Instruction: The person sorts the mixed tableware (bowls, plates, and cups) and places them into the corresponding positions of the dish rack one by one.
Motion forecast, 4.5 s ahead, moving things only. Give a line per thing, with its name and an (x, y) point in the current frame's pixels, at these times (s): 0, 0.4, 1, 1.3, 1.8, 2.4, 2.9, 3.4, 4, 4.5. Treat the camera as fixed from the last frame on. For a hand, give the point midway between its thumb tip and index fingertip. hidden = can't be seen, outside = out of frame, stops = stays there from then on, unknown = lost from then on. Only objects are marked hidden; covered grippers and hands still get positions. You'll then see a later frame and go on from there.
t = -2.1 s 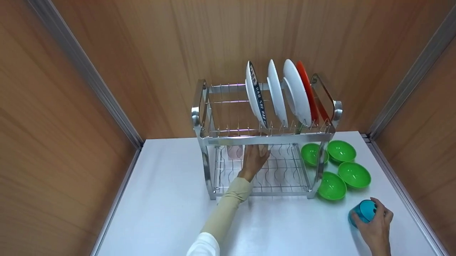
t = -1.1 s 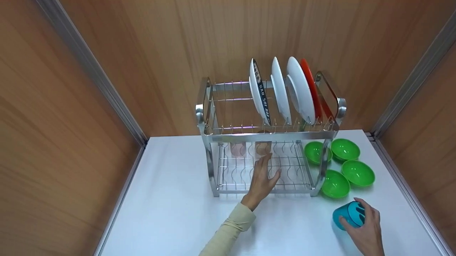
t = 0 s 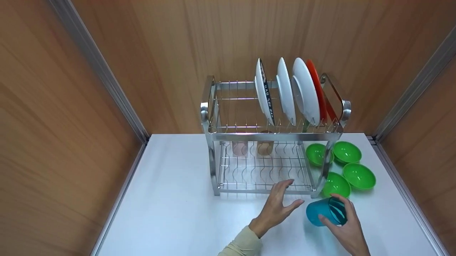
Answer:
blue translucent cup: (326, 212) (320, 209) (315, 208) (315, 207) (314, 205) (309, 201) (306, 194) (304, 188) (298, 170) (296, 159)
left hand: (295, 191) (304, 204) (307, 210) (307, 209) (305, 204) (305, 193) (307, 188) (306, 184) (300, 165) (297, 155)
right hand: (322, 202) (317, 199) (314, 198) (315, 198) (320, 198) (314, 201) (310, 199) (317, 198) (335, 197) (341, 197)

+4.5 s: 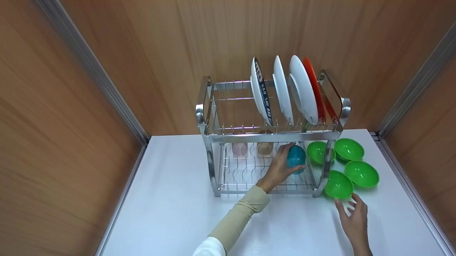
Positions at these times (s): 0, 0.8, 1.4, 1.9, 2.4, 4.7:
blue translucent cup: (296, 159) (295, 147) (295, 147) (295, 146) (295, 145) (292, 147)
left hand: (297, 155) (293, 144) (293, 144) (292, 143) (291, 142) (284, 155)

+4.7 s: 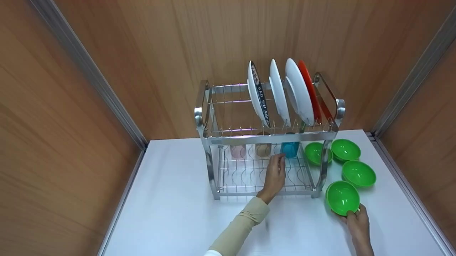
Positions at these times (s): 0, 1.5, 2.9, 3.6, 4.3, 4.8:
green plastic bowl: hidden (316, 209) (300, 205) (278, 193) (260, 184) (246, 180)
left hand: (282, 157) (301, 193) (300, 197) (279, 186) (260, 180) (247, 176)

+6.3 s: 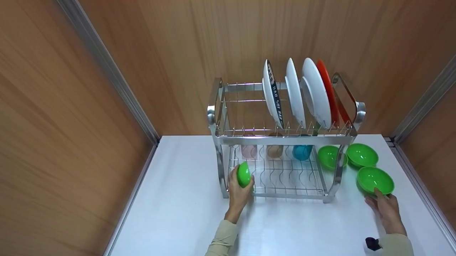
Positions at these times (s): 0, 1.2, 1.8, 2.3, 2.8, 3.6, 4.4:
green plastic bowl: (375, 181) hidden (373, 186) (373, 191) (369, 198) (354, 204) (331, 208)
left hand: (243, 171) (242, 167) (242, 167) (242, 172) (243, 179) (255, 188) (271, 193)

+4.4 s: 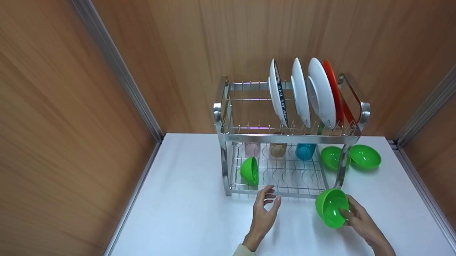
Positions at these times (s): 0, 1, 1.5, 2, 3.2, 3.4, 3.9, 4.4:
green plastic bowl: (333, 208) (311, 209) (306, 210) (304, 210) (275, 183) (271, 180) (268, 177) (270, 175)
left hand: (274, 191) (288, 193) (295, 196) (298, 199) (276, 181) (272, 178) (269, 175) (271, 174)
right hand: (336, 201) (313, 196) (307, 196) (305, 195) (311, 197) (317, 195) (341, 191) (349, 186)

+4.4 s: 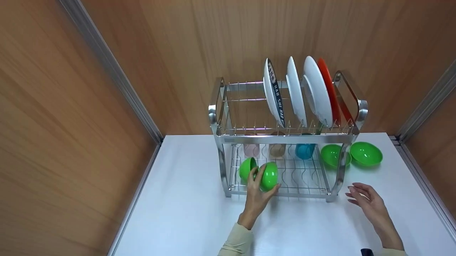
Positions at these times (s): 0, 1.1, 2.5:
green plastic bowl: (269, 176) (269, 173) (260, 170)
left hand: (270, 175) (271, 171) (257, 168)

